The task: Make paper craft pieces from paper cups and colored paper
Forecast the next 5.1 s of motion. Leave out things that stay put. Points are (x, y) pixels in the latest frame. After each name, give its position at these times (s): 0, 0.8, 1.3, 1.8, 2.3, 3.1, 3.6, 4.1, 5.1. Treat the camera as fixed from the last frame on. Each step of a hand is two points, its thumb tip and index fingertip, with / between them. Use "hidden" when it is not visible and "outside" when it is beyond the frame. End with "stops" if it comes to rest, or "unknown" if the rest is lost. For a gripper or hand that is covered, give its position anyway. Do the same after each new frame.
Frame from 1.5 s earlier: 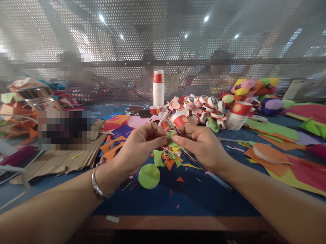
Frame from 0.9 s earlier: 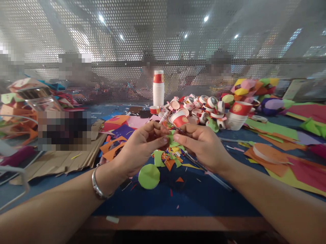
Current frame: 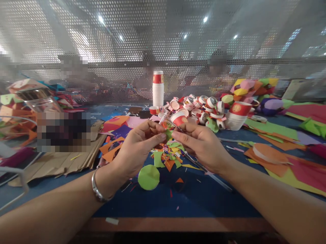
small green paper piece: (169, 134) (171, 135) (171, 134) (163, 130) (158, 126) (161, 129) (170, 136) (169, 135) (166, 136)
metal scissors: (176, 128) (176, 129) (176, 129) (176, 127) (170, 134) (177, 123) (176, 128) (187, 125) (184, 124)
left hand: (169, 134)/(164, 132) (174, 140)/(167, 139) (172, 141)/(172, 138) (164, 131)/(163, 127) (160, 126)/(158, 120) (163, 131)/(160, 125) (172, 139)/(171, 134) (172, 138)/(168, 131) (170, 136)/(166, 131)
right hand: (171, 134)/(171, 136) (171, 136)/(175, 141) (172, 135)/(176, 140) (175, 129)/(178, 140) (173, 130)/(175, 144) (176, 127)/(188, 138) (171, 132)/(175, 137) (181, 130)/(181, 133) (178, 129)/(179, 132)

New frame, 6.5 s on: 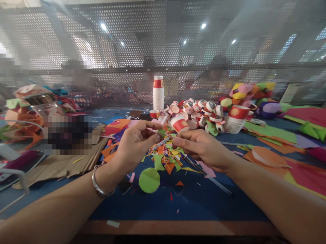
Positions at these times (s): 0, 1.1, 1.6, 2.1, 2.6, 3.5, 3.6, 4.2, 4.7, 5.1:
small green paper piece: (162, 133) (163, 135) (164, 137) (165, 137) (166, 138) (153, 128) (153, 129) (163, 137) (170, 141) (170, 139)
metal scissors: (173, 136) (173, 135) (173, 136) (173, 136) (172, 137) (169, 142) (169, 147) (172, 162) (177, 165) (177, 165)
left hand: (164, 136)/(162, 128) (165, 138)/(165, 132) (166, 139)/(165, 134) (167, 140)/(166, 134) (167, 140)/(166, 134) (155, 129)/(155, 121) (156, 130)/(156, 123) (165, 139)/(167, 132) (173, 147)/(176, 137) (170, 142)/(168, 128)
right hand: (171, 139)/(180, 152) (171, 139)/(177, 152) (171, 139)/(177, 152) (170, 140)/(181, 152) (170, 140)/(180, 153) (167, 148)/(181, 154) (166, 153)/(180, 157) (170, 153)/(180, 154) (173, 140)/(174, 146) (171, 141)/(174, 147)

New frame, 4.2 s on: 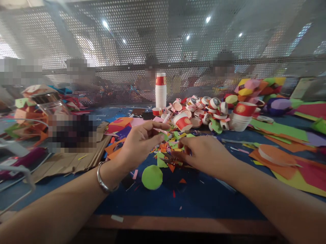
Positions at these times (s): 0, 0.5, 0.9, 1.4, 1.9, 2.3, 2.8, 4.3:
small green paper piece: (166, 134) (173, 139) (172, 137) (173, 136) (172, 138) (174, 138) (173, 140) (172, 141)
left hand: (167, 136)/(169, 129) (176, 144)/(179, 134) (173, 139)/(171, 126) (172, 141)/(171, 128) (175, 143)/(173, 130) (174, 140)/(172, 138) (172, 140)/(169, 137) (173, 142)/(166, 139)
right hand: (173, 150)/(183, 152) (175, 138)/(177, 143) (174, 138)/(177, 144) (171, 141)/(180, 151) (170, 144)/(176, 144) (170, 145)/(175, 142) (171, 146)/(173, 139) (173, 146)/(170, 140)

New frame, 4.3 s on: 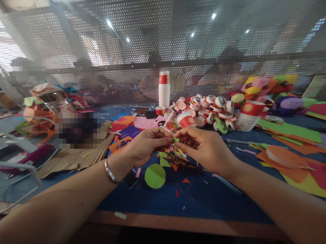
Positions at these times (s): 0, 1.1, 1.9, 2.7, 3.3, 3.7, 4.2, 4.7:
left hand: (176, 140)/(169, 138) (179, 144)/(174, 147) (179, 139)/(174, 140) stops
right hand: (176, 145)/(174, 139) (176, 144)/(174, 140) (179, 139)/(173, 136) (175, 145)/(172, 137) (175, 143)/(170, 136) (177, 142)/(171, 135) (178, 138)/(174, 136) (178, 139)/(176, 137)

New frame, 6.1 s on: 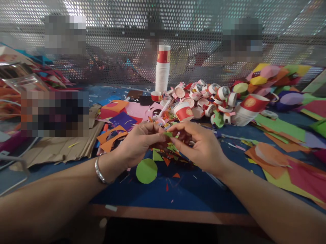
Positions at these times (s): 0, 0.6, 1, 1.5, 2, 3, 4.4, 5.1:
small green paper piece: (168, 134) (170, 136) (170, 136) (167, 136) (165, 143) (171, 135) stops
left hand: (172, 137)/(165, 136) (172, 136)/(166, 137) (174, 139)/(168, 137) (168, 141)/(165, 139) (166, 146)/(164, 145) (171, 136)/(164, 136) (170, 136)/(163, 138) (169, 135)/(165, 135)
right hand: (172, 140)/(168, 132) (172, 140)/(168, 134) (173, 137)/(172, 135) (172, 143)/(165, 132) (171, 147)/(163, 141) (172, 139)/(168, 134) (173, 140)/(168, 133) (173, 140)/(170, 137)

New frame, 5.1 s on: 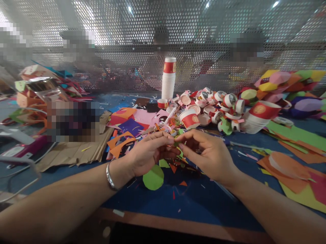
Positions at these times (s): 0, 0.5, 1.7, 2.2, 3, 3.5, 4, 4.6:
small green paper piece: (176, 140) (177, 141) (163, 129) (162, 129) (168, 135) (168, 136) stops
metal scissors: (181, 163) (181, 163) (181, 163) (178, 151) (175, 140) stops
left hand: (176, 141)/(172, 141) (181, 146)/(174, 145) (164, 130)/(156, 131) (164, 131)/(155, 131) (169, 136)/(162, 137) (171, 138)/(164, 140) stops
right hand: (180, 146)/(178, 143) (180, 144)/(178, 142) (179, 165)/(179, 163) (183, 155)/(188, 158) (176, 144)/(174, 143) (177, 145)/(175, 147) stops

